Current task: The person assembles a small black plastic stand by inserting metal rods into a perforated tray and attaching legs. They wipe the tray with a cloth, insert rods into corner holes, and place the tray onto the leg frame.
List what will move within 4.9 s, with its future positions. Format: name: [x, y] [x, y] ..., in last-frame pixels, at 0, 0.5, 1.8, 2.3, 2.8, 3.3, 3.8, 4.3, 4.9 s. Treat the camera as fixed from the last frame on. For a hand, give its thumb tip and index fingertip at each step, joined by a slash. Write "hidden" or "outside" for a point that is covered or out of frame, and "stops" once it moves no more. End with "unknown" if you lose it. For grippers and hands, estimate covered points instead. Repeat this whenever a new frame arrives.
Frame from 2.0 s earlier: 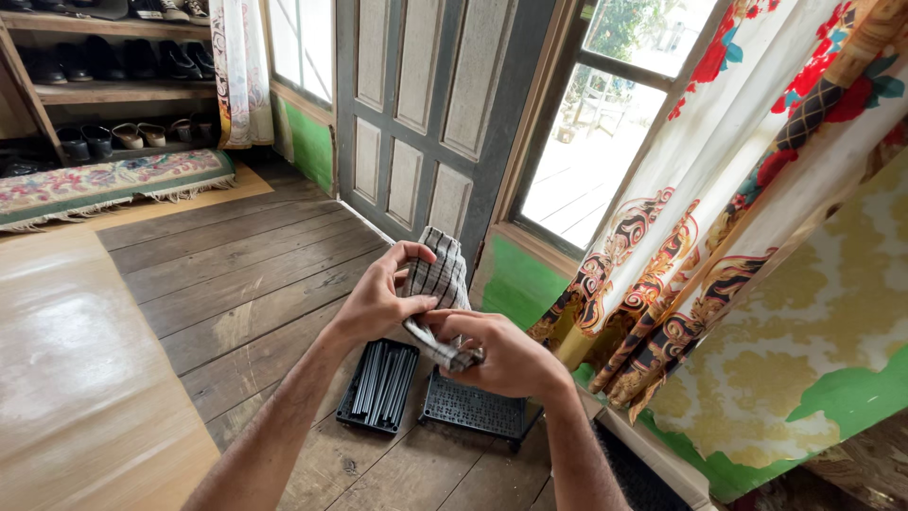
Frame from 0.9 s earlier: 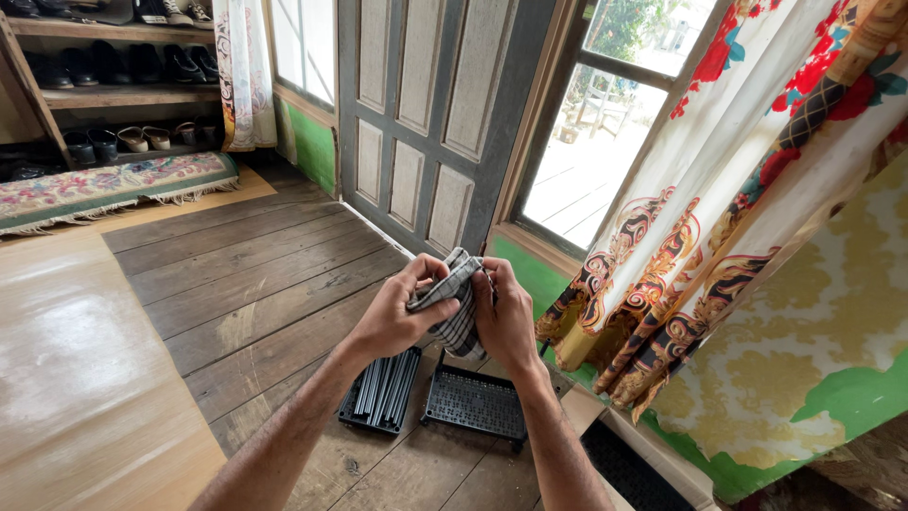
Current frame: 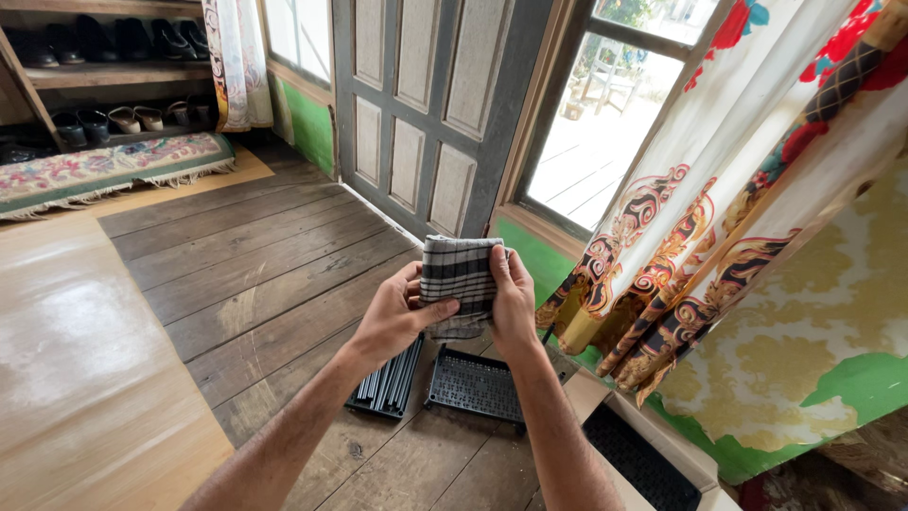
black and white checked cloth: [460, 284] [445, 315] [428, 376] [422, 388] [405, 367] [403, 325] [412, 265] [423, 277] [492, 283]
black metal rod: hidden hidden hidden hidden [372, 333] [392, 277] [410, 220] [445, 250] [455, 329]
left hand: [454, 307]/[450, 276] [436, 337]/[434, 299] [377, 405]/[365, 399] [373, 408]/[363, 404] [356, 355]/[346, 361] [366, 306]/[364, 313] [379, 271]/[385, 262] [407, 310]/[413, 310] [424, 363]/[413, 380]
right hand: [501, 251]/[482, 259] [449, 318]/[439, 300] [433, 372]/[431, 369] [427, 384]/[422, 383] [409, 362]/[405, 360] [408, 315]/[403, 318] [450, 253]/[405, 252] [416, 267]/[411, 274] [500, 257]/[490, 262]

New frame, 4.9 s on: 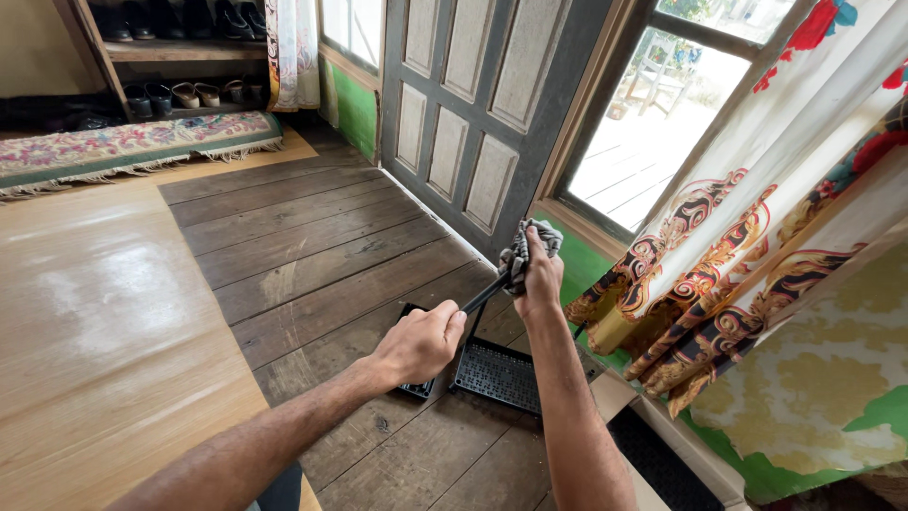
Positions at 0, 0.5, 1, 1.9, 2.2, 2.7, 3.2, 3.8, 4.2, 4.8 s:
black and white checked cloth: [525, 255] [530, 240] [440, 288] [474, 292] [484, 290] [497, 288] [509, 285] [514, 286] [535, 293] [519, 291]
black metal rod: [490, 291] [447, 292] [454, 291] [466, 300] [472, 307] [472, 306] [472, 304] [465, 302] [472, 258] [515, 284]
left hand: [462, 313]/[451, 329] [412, 300]/[394, 305] [437, 307]/[413, 310] [467, 310]/[448, 316] [468, 313]/[444, 323] [463, 316]/[436, 325] [459, 317]/[429, 327] [445, 313]/[414, 325] [420, 285]/[408, 310] [478, 318]/[466, 352]
right hand: [534, 232]/[524, 237] [516, 261]/[529, 231] [438, 302]/[438, 266] [449, 285]/[478, 287] [463, 277]/[489, 286] [479, 273]/[503, 283] [490, 271]/[513, 283] [496, 274]/[516, 281] [549, 261]/[533, 266] [537, 236]/[525, 245]

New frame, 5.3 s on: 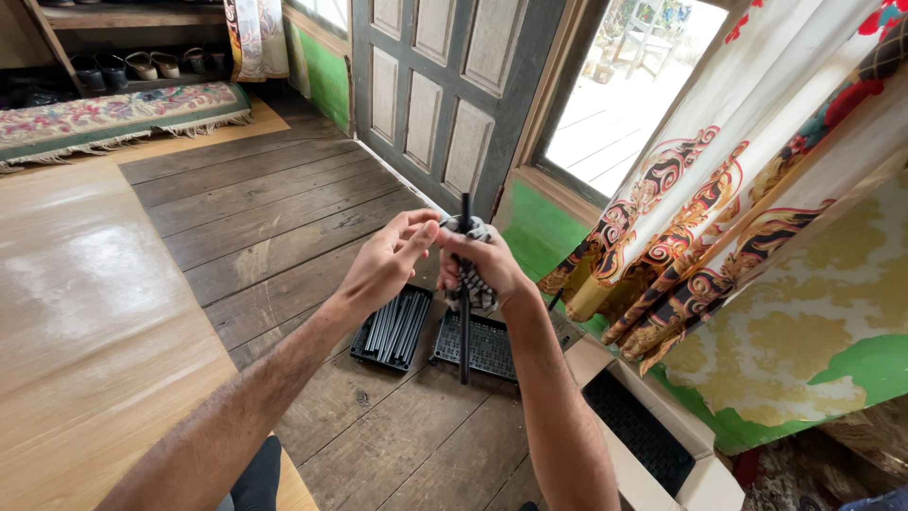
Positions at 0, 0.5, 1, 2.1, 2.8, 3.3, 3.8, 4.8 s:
black and white checked cloth: [471, 265] [453, 271] [440, 269] [465, 266] [576, 258] [667, 250] [637, 246] [670, 272]
black metal rod: [465, 288] [450, 295] [437, 280] [421, 209] [482, 208] [571, 236] [622, 240] [630, 285]
left hand: [429, 229]/[432, 215] [432, 222]/[442, 222] [417, 196]/[422, 204] [392, 149]/[396, 166] [423, 158]/[428, 173] [493, 227]/[497, 231] [580, 273]/[572, 279] [595, 312]/[579, 301]
right hand: [444, 236]/[443, 248] [408, 261]/[410, 249] [398, 262]/[413, 275] [445, 282]/[455, 284] [541, 253]/[543, 260] [670, 203]/[656, 208] [689, 201]/[649, 216] [691, 226]/[685, 231]

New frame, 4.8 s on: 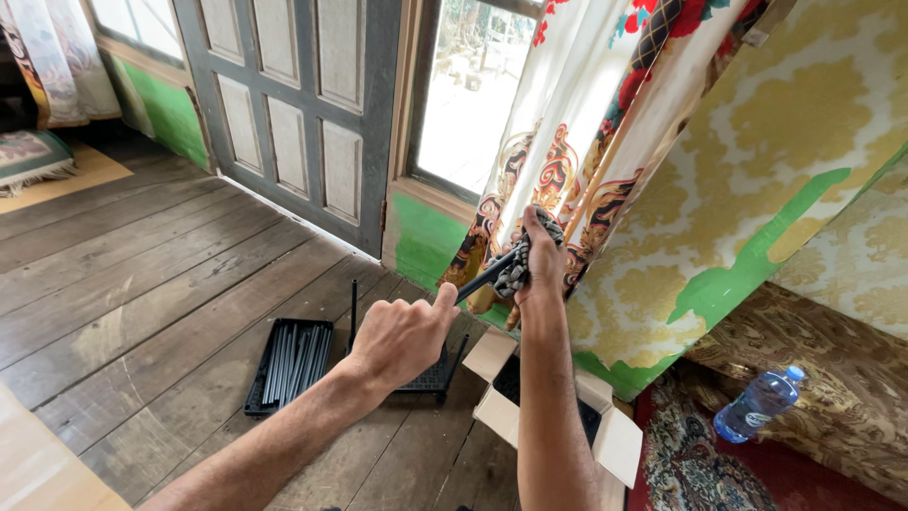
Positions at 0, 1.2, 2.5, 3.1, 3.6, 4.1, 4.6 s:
black and white checked cloth: [522, 254] [544, 254] [501, 317] [542, 370] [511, 389] [494, 384] [499, 401]
black metal rod: [485, 275] [546, 242] [433, 269] [421, 304] [422, 340] stops
left hand: [453, 311]/[438, 303] [504, 280]/[510, 315] [390, 218]/[407, 239] [386, 260]/[400, 277] [397, 301]/[407, 318] stops
right hand: [530, 207]/[528, 213] [550, 205]/[535, 215] [483, 339]/[492, 328] [525, 373]/[538, 355] [501, 394]/[521, 375] [481, 407]/[504, 377] [490, 383]/[495, 335]

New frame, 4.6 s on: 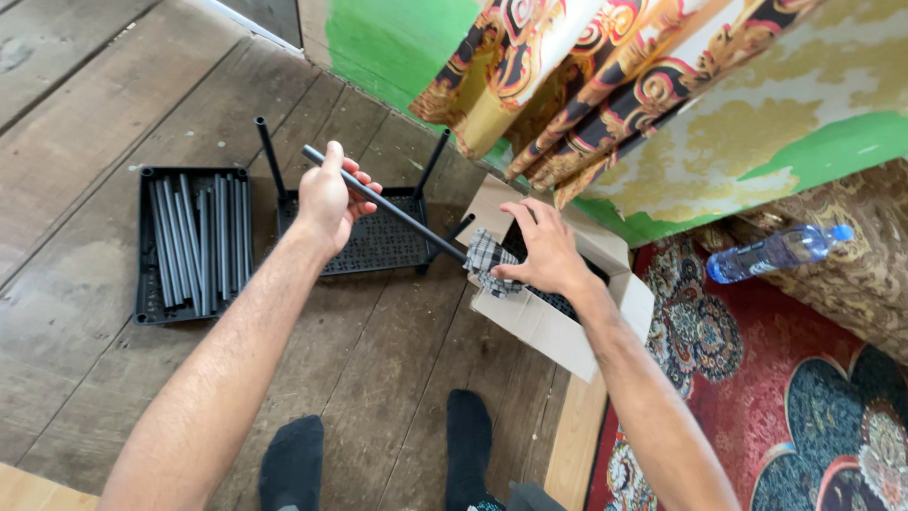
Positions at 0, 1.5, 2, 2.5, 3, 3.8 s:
black metal rod: [386, 204] [326, 277] [322, 283] [316, 286] [310, 274] [312, 281]
left hand: [331, 142]/[353, 168] [291, 296]/[285, 281] [293, 297]/[289, 282] [288, 294]/[290, 282] [293, 295]/[287, 283] [288, 298]/[288, 297]
right hand: [494, 277]/[504, 208] [325, 277]/[322, 272] [305, 278]/[315, 277] [293, 290]/[305, 284] [282, 276]/[290, 277] [286, 289]/[297, 288]

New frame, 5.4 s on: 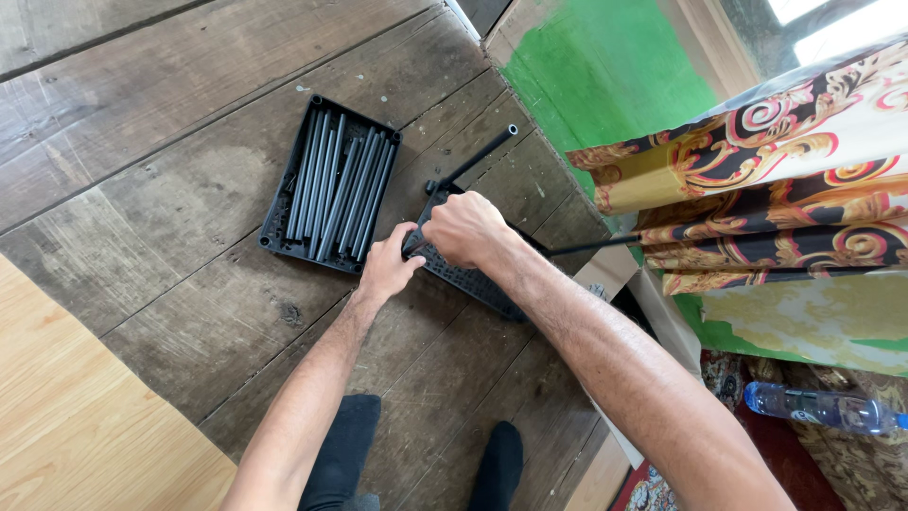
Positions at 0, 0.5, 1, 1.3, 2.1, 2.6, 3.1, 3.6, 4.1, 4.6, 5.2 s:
black and white checked cloth: [596, 291] [596, 291] [596, 291] [596, 291] [596, 291] [596, 291] [596, 291] [686, 366] [656, 354] [696, 363] [703, 366]
black perforated tray with legs: [475, 255] [480, 271] [479, 272] [480, 271] [488, 264] stops
left hand: [423, 260]/[413, 225] [422, 260]/[409, 236] [422, 260]/[409, 237] [423, 261]/[409, 238] [430, 248]/[420, 228] [548, 214]/[547, 186] [672, 333]/[680, 314] [609, 351]/[637, 330] [597, 333]/[619, 324] [632, 337]/[644, 329] [637, 341]/[646, 332]
right hand: [454, 240]/[459, 243] [450, 243]/[449, 241] [448, 248]/[449, 243] [444, 245]/[451, 237] [525, 245]/[519, 209] [644, 266]/[644, 235] [686, 329]/[686, 313] [637, 376]/[636, 359] [648, 380]/[651, 366] [658, 387]/[666, 372] [665, 383]/[668, 375]

